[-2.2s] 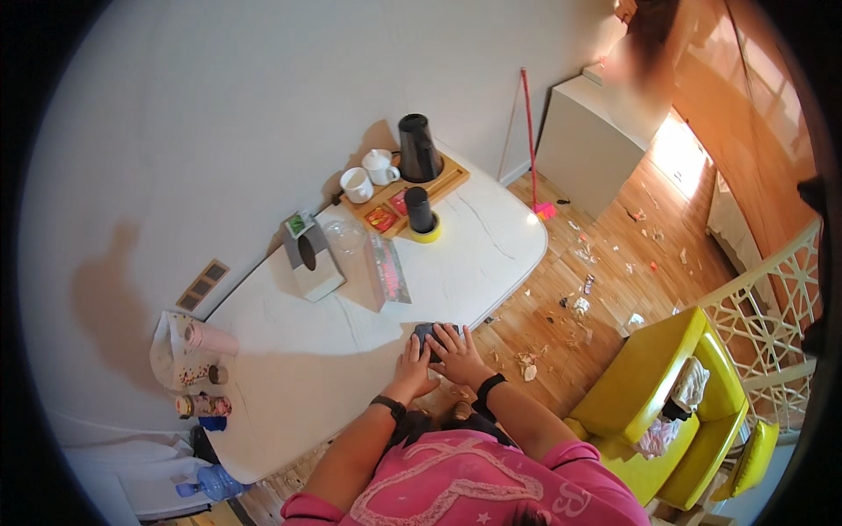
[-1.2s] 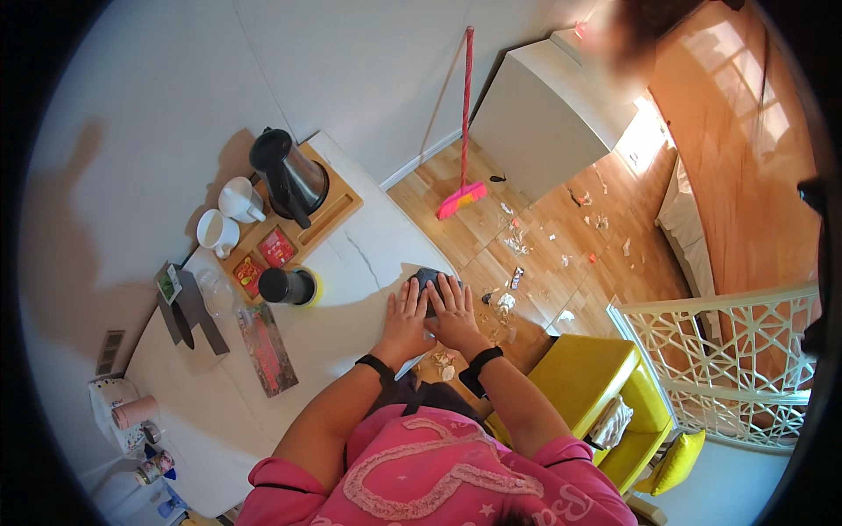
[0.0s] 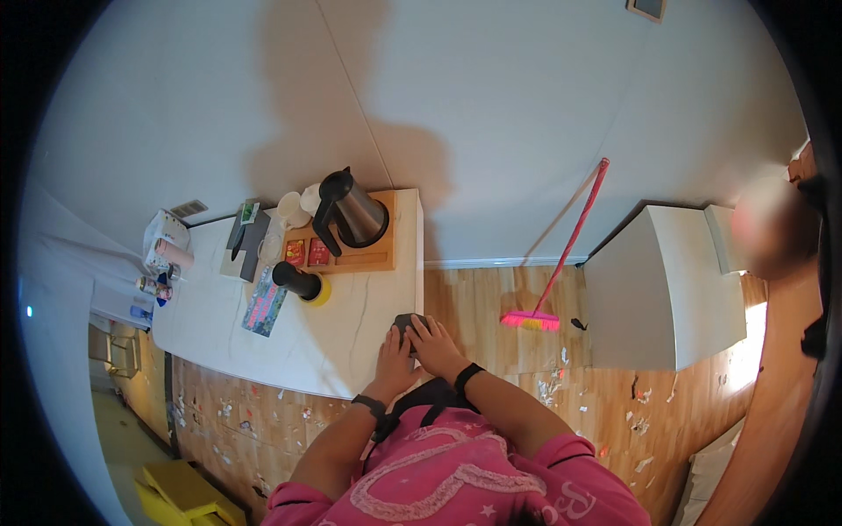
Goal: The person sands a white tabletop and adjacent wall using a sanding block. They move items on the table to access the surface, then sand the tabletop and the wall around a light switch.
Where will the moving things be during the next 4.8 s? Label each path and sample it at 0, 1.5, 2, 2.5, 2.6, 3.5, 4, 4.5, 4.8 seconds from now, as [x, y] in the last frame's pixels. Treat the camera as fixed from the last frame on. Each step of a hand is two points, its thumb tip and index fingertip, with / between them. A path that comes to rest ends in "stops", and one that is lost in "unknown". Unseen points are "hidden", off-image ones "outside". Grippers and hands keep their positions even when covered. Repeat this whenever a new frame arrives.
dark gray sanding pad: [410, 331] [409, 216] [425, 192] [553, 54] [593, 28] outside outside [505, 18] outside
left hand: [421, 368]/[406, 330] [426, 235]/[412, 219] [418, 195]/[419, 188] [515, 72]/[524, 50] [519, 49]/[523, 23] [516, 39]/[498, 6] [470, 23]/outside [464, 37]/[439, 8] unknown
right hand: [413, 350]/[407, 326] [423, 227]/[412, 214] [427, 204]/[416, 188] [556, 72]/[554, 39] [591, 46]/[595, 13] outside outside [504, 29]/[491, 12] outside

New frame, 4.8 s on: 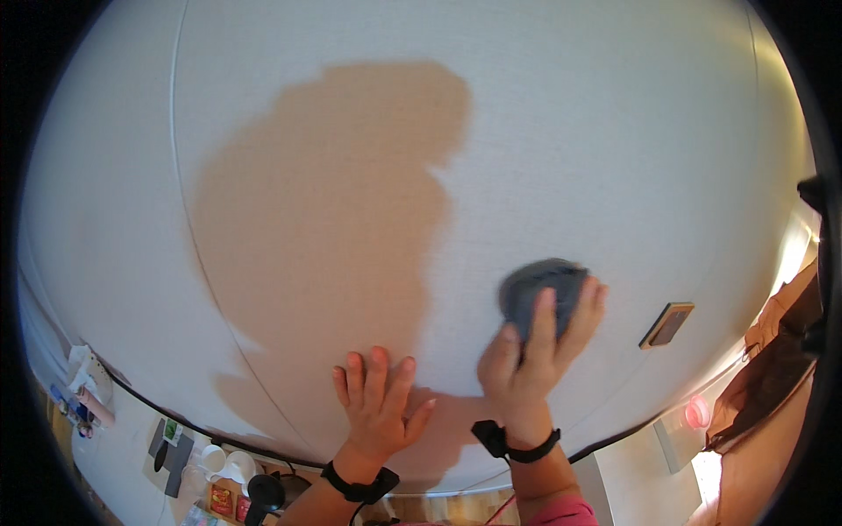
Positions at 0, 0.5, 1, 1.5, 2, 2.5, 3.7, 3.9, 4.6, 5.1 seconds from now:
dark gray sanding pad: [543, 297] [513, 341] [390, 354] [290, 292] [341, 318] [349, 379] [355, 383] [419, 385] [542, 369] [557, 362]
right hand: [509, 331]/[525, 294] [487, 362]/[492, 337] [398, 388]/[401, 365] [417, 394]/[436, 362] [430, 405]/[441, 367] [424, 403]/[438, 364] [434, 424]/[436, 387] [430, 467]/[435, 426] [494, 385]/[512, 370] [507, 379]/[540, 360]

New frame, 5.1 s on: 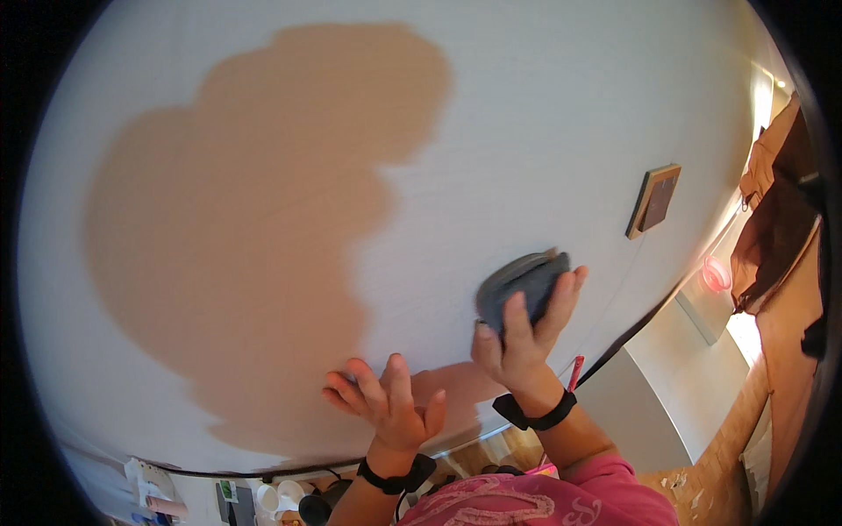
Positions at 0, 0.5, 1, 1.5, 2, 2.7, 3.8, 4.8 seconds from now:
dark gray sanding pad: [522, 289] [541, 295] [534, 309] [578, 309] [599, 305] [587, 318] [484, 351] [502, 345]
left hand: [437, 394]/[392, 356] [498, 379]/[470, 341] [516, 373]/[502, 335] [516, 370]/[497, 331] [513, 375]/[492, 333] [511, 385]/[488, 344] [482, 414]/[447, 377] [449, 423]/[418, 391]
right hand: [473, 325]/[495, 298] [512, 322]/[520, 304] [520, 328]/[523, 313] [548, 324]/[578, 300] [569, 318]/[602, 295] [555, 329]/[590, 306] [465, 368]/[464, 359] [474, 367]/[479, 353]

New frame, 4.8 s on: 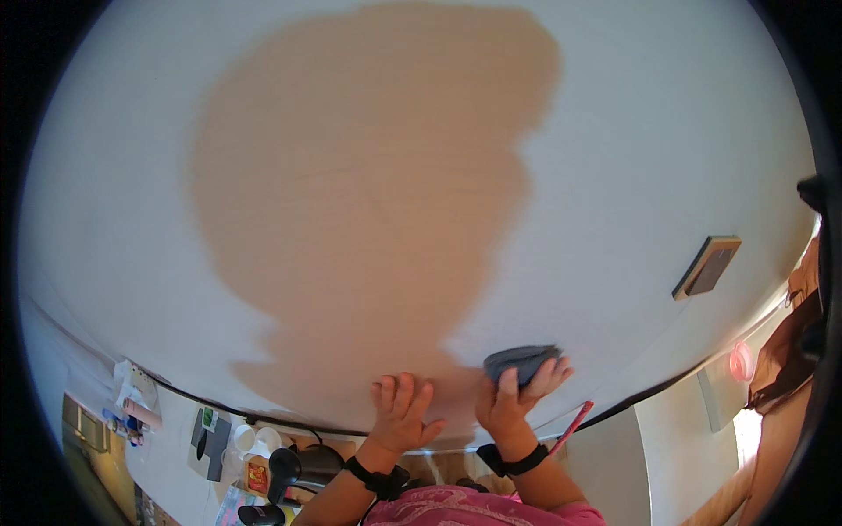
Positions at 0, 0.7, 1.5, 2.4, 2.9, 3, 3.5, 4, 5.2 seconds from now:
dark gray sanding pad: [521, 366] [429, 368] [307, 351] [271, 372] [219, 358] [230, 366] [215, 308] [241, 358] [190, 268]
left hand: [444, 424]/[426, 384] [477, 411]/[460, 373] [357, 359]/[319, 340] [309, 368]/[266, 357] [247, 349]/[206, 341] [257, 356]/[216, 352] [259, 320]/[216, 293] [277, 351]/[232, 339] [237, 293]/[183, 254]
right hand: [487, 378]/[496, 366] [470, 415]/[468, 391] [405, 385]/[389, 367] [342, 390]/[329, 370] [328, 385]/[314, 368] [327, 385]/[315, 368] [334, 381]/[320, 363] [320, 391]/[301, 371] [303, 377]/[291, 355]

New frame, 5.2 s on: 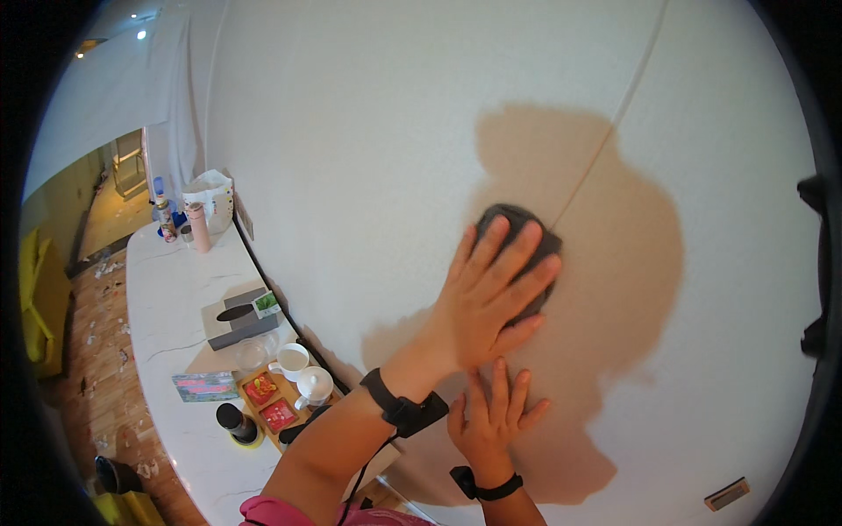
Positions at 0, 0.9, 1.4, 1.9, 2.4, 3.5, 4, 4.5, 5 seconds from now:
dark gray sanding pad: [517, 260] [519, 247] [397, 279] [420, 303] [410, 363] [420, 375] [379, 354] [415, 399] [389, 370]
left hand: [530, 317]/[543, 256] [535, 303]/[552, 249] [426, 294]/[393, 253] [450, 333]/[435, 290] [441, 380]/[415, 348] [447, 397]/[430, 366] [400, 363]/[375, 337] [442, 418]/[423, 390] [418, 387]/[392, 357]
right hand: [466, 396]/[474, 374] [471, 389]/[472, 363] [463, 387]/[465, 365] [449, 405]/[464, 380] [449, 399]/[455, 380] [438, 427]/[449, 404] [442, 438]/[451, 416] [436, 440]/[449, 417] [435, 441]/[445, 418]

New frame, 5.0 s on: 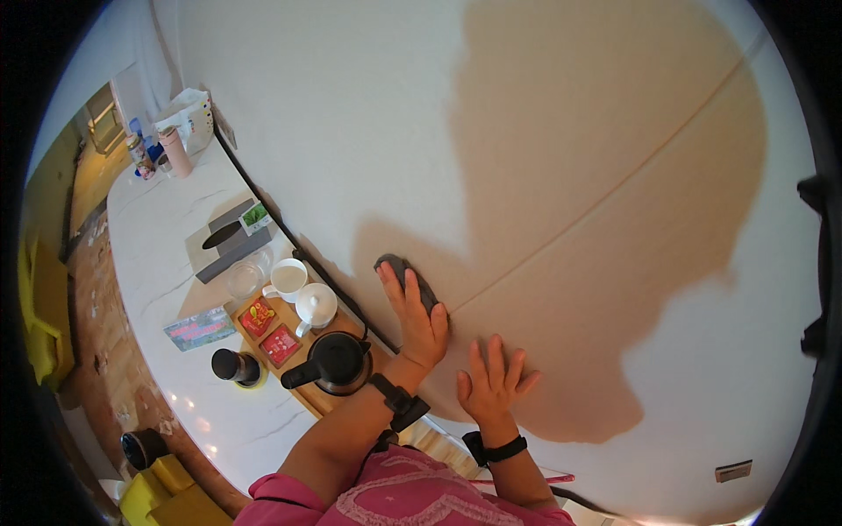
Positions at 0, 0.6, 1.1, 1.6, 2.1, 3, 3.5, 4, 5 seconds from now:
dark gray sanding pad: [407, 287] [474, 347] [435, 342] [533, 369] [496, 383] [542, 414] [560, 427] [573, 454] [655, 473]
left hand: [441, 306]/[410, 270] [490, 381]/[496, 359] [466, 355]/[433, 326] [552, 401]/[561, 380] [517, 401]/[511, 373] [527, 443]/[547, 427] [534, 449]/[555, 448] [551, 440]/[575, 425] [617, 483]/[644, 466]
right hand: [461, 370]/[472, 343] [473, 395]/[492, 368] [523, 415]/[550, 398] [552, 424]/[582, 410] [539, 421]/[567, 408] [516, 462]/[546, 449] [529, 427]/[552, 427] [556, 447]/[585, 454] [642, 467]/[664, 476]

